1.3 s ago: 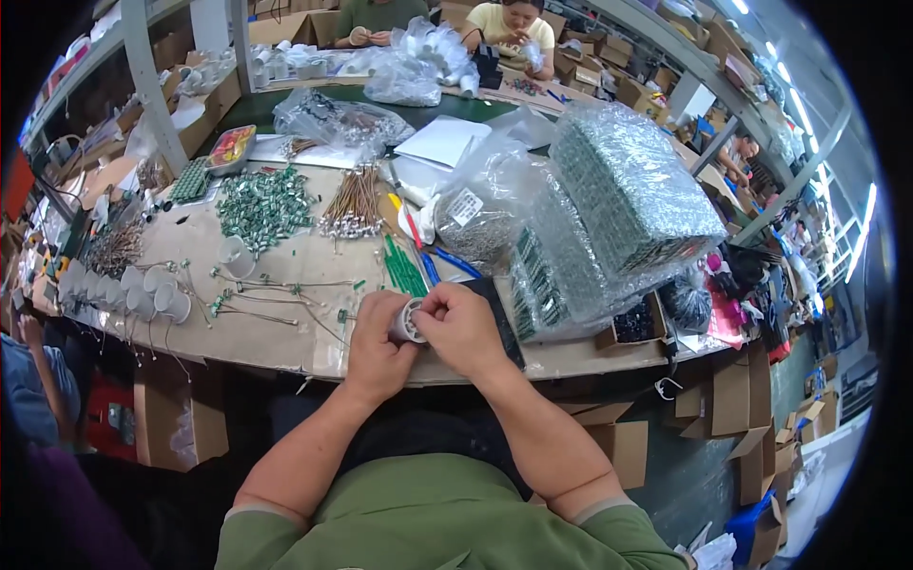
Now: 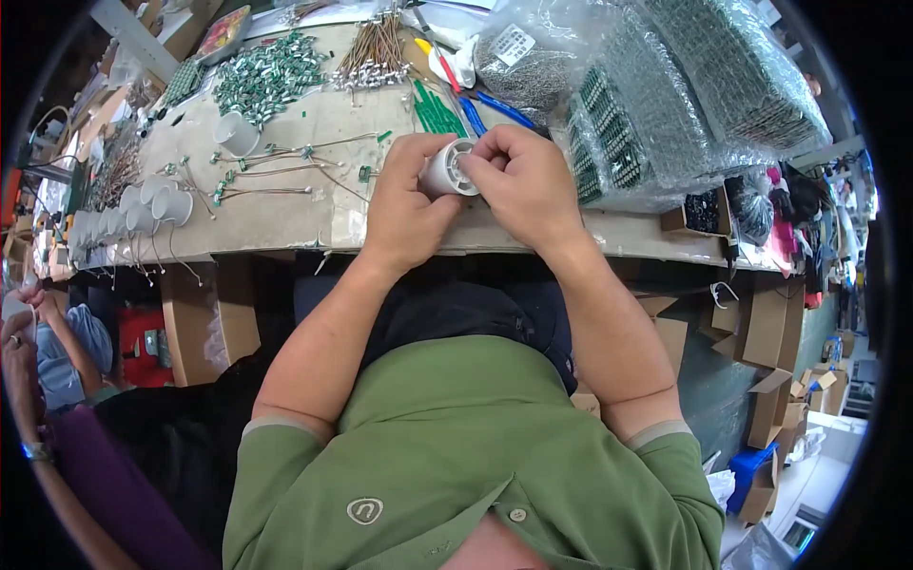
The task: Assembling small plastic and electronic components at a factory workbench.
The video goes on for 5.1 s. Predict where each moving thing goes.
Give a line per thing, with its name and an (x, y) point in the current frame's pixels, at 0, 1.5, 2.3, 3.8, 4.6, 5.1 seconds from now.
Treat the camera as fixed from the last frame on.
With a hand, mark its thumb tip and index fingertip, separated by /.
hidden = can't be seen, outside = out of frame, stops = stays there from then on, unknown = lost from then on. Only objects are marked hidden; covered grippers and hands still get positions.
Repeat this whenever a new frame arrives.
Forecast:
white plastic lamp socket: (455, 168) (449, 171) (479, 131) (476, 137) (467, 169) (459, 186)
thin wire with metal terminal: hidden hidden hidden (476, 134) (486, 163) (492, 180)
left hand: (444, 197)/(448, 139) (454, 196)/(451, 145) (491, 178)/(447, 91) (478, 174)/(488, 148) (470, 206)/(484, 194) (464, 219)/(452, 144)
right hand: (471, 164)/(478, 171) (482, 179)/(481, 174) (499, 146)/(489, 131) (499, 176)/(488, 143) (487, 205)/(471, 185) (487, 192)/(474, 179)

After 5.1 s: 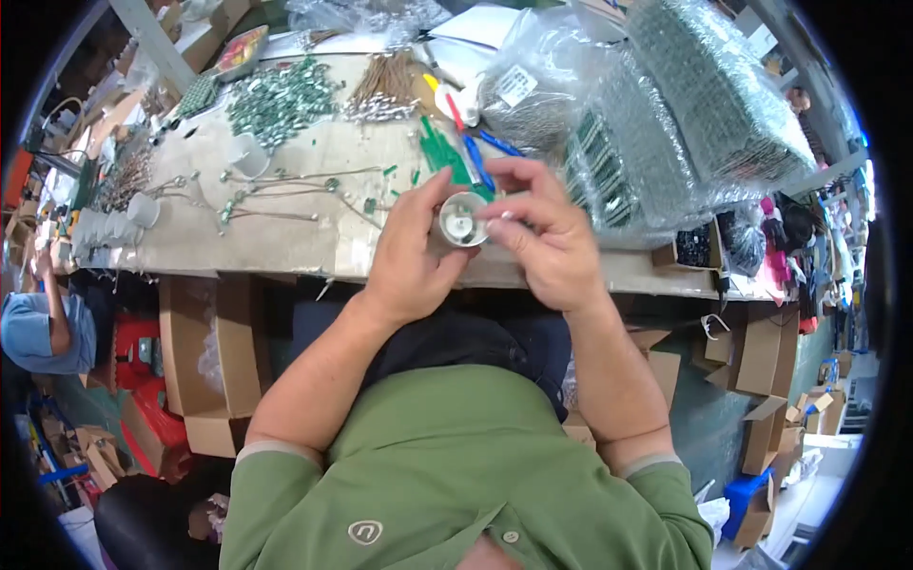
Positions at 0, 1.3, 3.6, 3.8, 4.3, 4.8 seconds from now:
white plastic lamp socket: (462, 221) (453, 242) (427, 208) (436, 207) (435, 211) (460, 209)
thin wire with metal terminal: (494, 218) (438, 210) (436, 208) (446, 213) (441, 210) (437, 214)
left hand: (465, 253)/(457, 180) (434, 220)/(437, 210) (433, 242)/(434, 176) (441, 247)/(442, 175) (449, 247)/(451, 175) (461, 239)/(462, 176)
right hand: (488, 230)/(476, 216) (459, 221)/(454, 219) (466, 203)/(471, 208) (471, 204)/(478, 211) (469, 204)/(474, 208) (486, 212)/(482, 214)

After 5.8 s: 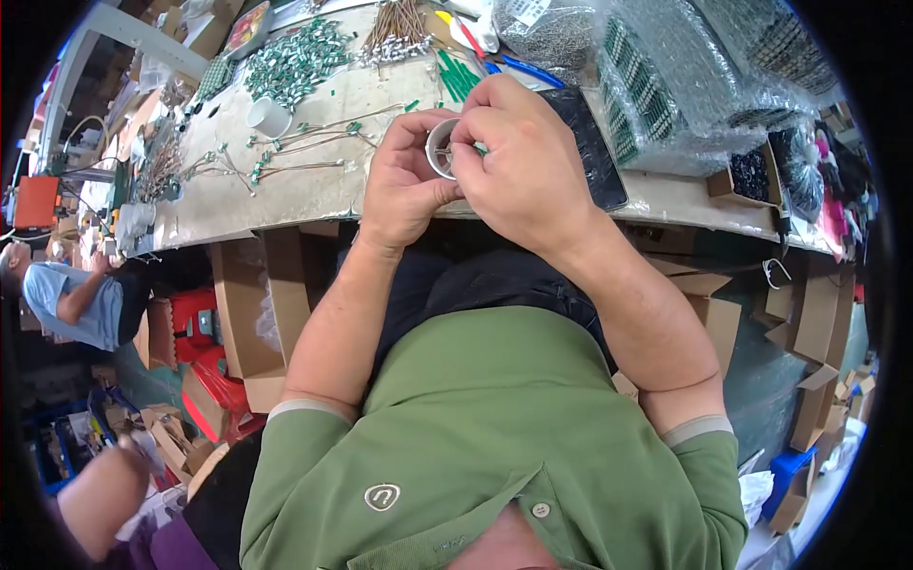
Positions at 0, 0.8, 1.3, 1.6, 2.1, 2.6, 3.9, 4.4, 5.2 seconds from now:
white plastic lamp socket: (447, 148) (455, 152) (466, 154) (461, 146) (411, 139) (400, 148) (315, 183) (295, 222) (177, 212)
thin wire with metal terminal: (447, 151) (415, 134) (397, 125) (360, 142) (406, 268) (396, 264) hidden (319, 233) (349, 235)
left hand: (469, 192)/(444, 122) (431, 137)/(437, 129) (355, 126)/(370, 123) (329, 146)/(327, 133) (446, 169)/(424, 115) (422, 152)/(426, 147) (359, 220)/(338, 180) (350, 241)/(285, 187) (209, 201)/(186, 201)
right hand: (470, 141)/(468, 140) (459, 176)/(450, 135) (469, 186)/(474, 99) (465, 183)/(471, 97) (432, 155)/(429, 97) (449, 164)/(428, 116) (358, 170)/(349, 142) (325, 172)/(324, 175) (326, 184)/(333, 192)

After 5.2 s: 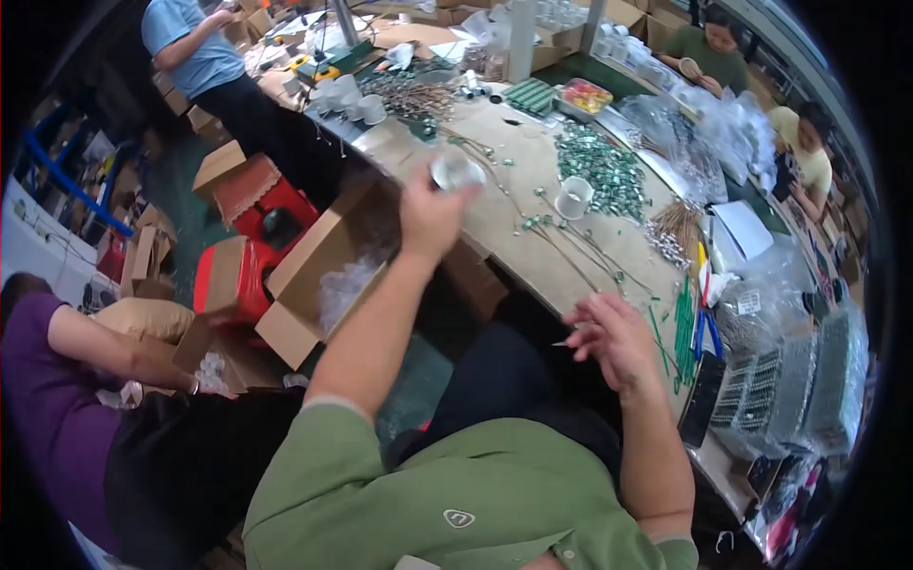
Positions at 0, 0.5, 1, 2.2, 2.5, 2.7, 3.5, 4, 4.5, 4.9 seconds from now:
white plastic lamp socket: (456, 172) (383, 125) (391, 130) stops
white plastic lamp socket: (573, 198) (573, 198) (573, 198) (573, 198) (573, 198) (573, 198) (573, 198) (573, 198) (628, 259) (647, 308)
thin wire with metal terminal: (566, 342) (629, 347) (660, 368) (679, 334) (670, 355) (664, 381) (668, 333) (653, 374) (665, 328) (687, 334)
left hand: (472, 192)/(449, 164) (396, 130)/(361, 134) (590, 311)/(595, 304) (642, 334)/(645, 332) (645, 363)/(649, 362) (648, 342)/(652, 339) (664, 330)/(666, 327) (583, 209)/(576, 181) (619, 277)/(618, 238) (632, 334)/(649, 282)
right hand: (590, 300)/(581, 305) (633, 353)/(630, 351) (656, 376)/(656, 369) (707, 345)/(702, 344) (713, 337)/(714, 331) (701, 331)/(699, 329) (667, 347)/(663, 344) (663, 335)/(657, 337) (670, 339)/(665, 339) (691, 344)/(686, 343)

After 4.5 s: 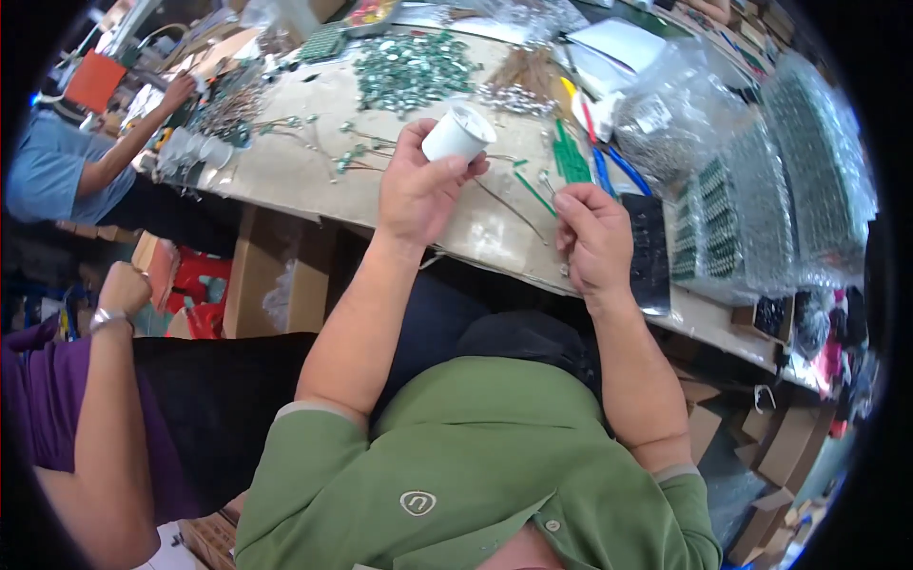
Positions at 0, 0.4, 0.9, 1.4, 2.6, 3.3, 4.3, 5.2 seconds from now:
white plastic lamp socket: (458, 137) (513, 177) (515, 183) (524, 192) (520, 196) (530, 213) (541, 226) (532, 209)
thin wire with metal terminal: (551, 190) (569, 187) (550, 190) (541, 197) (530, 194) hidden hidden (566, 216)
left hand: (449, 162)/(434, 121) (500, 217)/(499, 148) (522, 225)/(504, 162) (527, 221)/(509, 168) (522, 224)/(512, 173) (528, 235)/(523, 187) (529, 256)/(536, 196) (528, 239)/(529, 182)
right hand: (563, 200)/(557, 202) (581, 197)/(574, 198) (564, 206)/(563, 213) (554, 210)/(555, 214) (544, 218)/(534, 204) (560, 234)/(541, 210) (563, 240)/(548, 222) (569, 225)/(560, 210)

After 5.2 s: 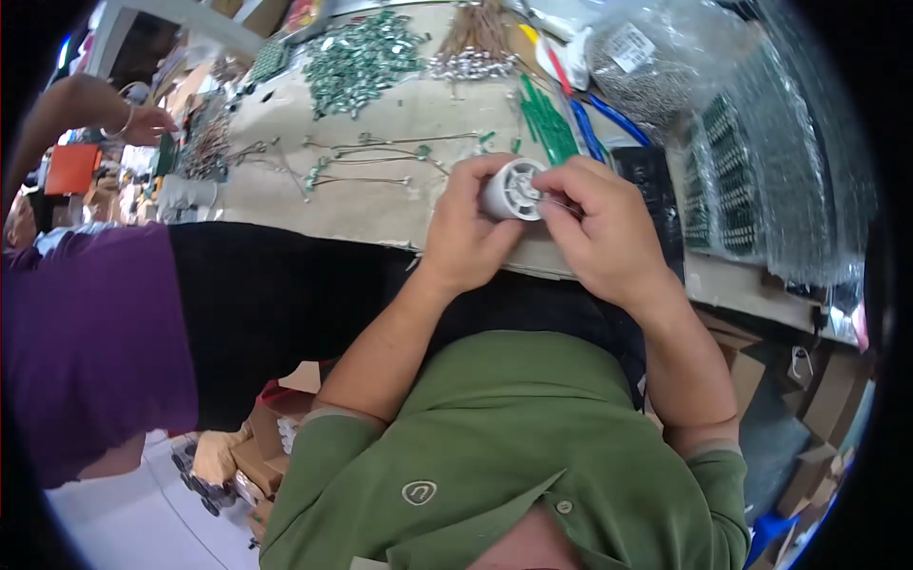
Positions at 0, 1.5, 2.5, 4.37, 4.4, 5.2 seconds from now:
white plastic lamp socket: (516, 191) (518, 189) (518, 192) (539, 206) (539, 207) (525, 203)
thin wire with metal terminal: (549, 198) (527, 199) hidden (555, 219) (555, 221) (549, 224)
left hand: (519, 223)/(506, 161) (527, 227)/(504, 166) (522, 230)/(504, 169) (529, 231)/(518, 178) (530, 230)/(519, 178) (527, 234)/(513, 185)
right hand: (555, 208)/(542, 193) (547, 209)/(537, 193) (547, 229)/(528, 201) (547, 244)/(535, 216) (546, 243)/(534, 215) (537, 238)/(523, 211)

